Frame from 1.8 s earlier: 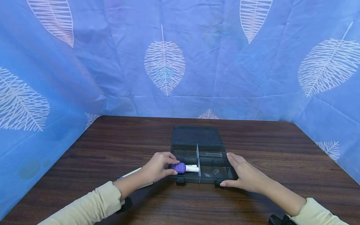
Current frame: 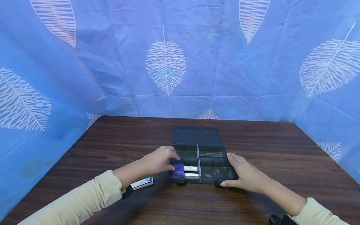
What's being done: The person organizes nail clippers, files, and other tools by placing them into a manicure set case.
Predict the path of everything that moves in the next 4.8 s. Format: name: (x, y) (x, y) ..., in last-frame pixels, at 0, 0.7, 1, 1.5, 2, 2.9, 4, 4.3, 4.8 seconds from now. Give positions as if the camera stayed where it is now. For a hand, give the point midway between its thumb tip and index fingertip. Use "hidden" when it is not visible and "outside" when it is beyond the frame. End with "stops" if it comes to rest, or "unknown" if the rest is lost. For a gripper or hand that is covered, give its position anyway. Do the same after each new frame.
silver nail clipper: (139, 184) (139, 184) (139, 184) (139, 185) (139, 185) (139, 182) (152, 162) (157, 158) (166, 152)
left hand: (181, 166) (150, 175) (145, 183) (142, 188) (142, 188) (141, 183) (152, 164) (157, 160) (167, 154)

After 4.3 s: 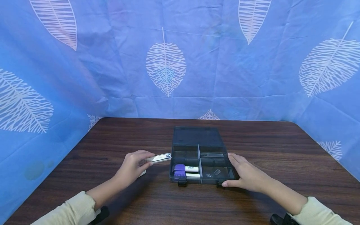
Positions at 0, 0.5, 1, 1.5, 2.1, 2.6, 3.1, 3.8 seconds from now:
silver nail clipper: (158, 158) (167, 152) (177, 149) (185, 150) stops
left hand: (158, 160) (168, 154) (178, 150) (187, 150) (187, 152) (187, 152) (181, 142) (162, 151)

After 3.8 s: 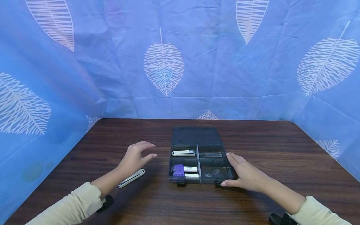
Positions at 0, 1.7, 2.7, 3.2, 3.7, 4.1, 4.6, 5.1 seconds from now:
silver nail clipper: (132, 178) (130, 178) (134, 176) (139, 169) (152, 162) (159, 156) (174, 151) (186, 153)
left hand: (160, 151) (129, 184) (130, 179) (135, 170) (147, 163) (156, 158) (170, 152) (184, 152)

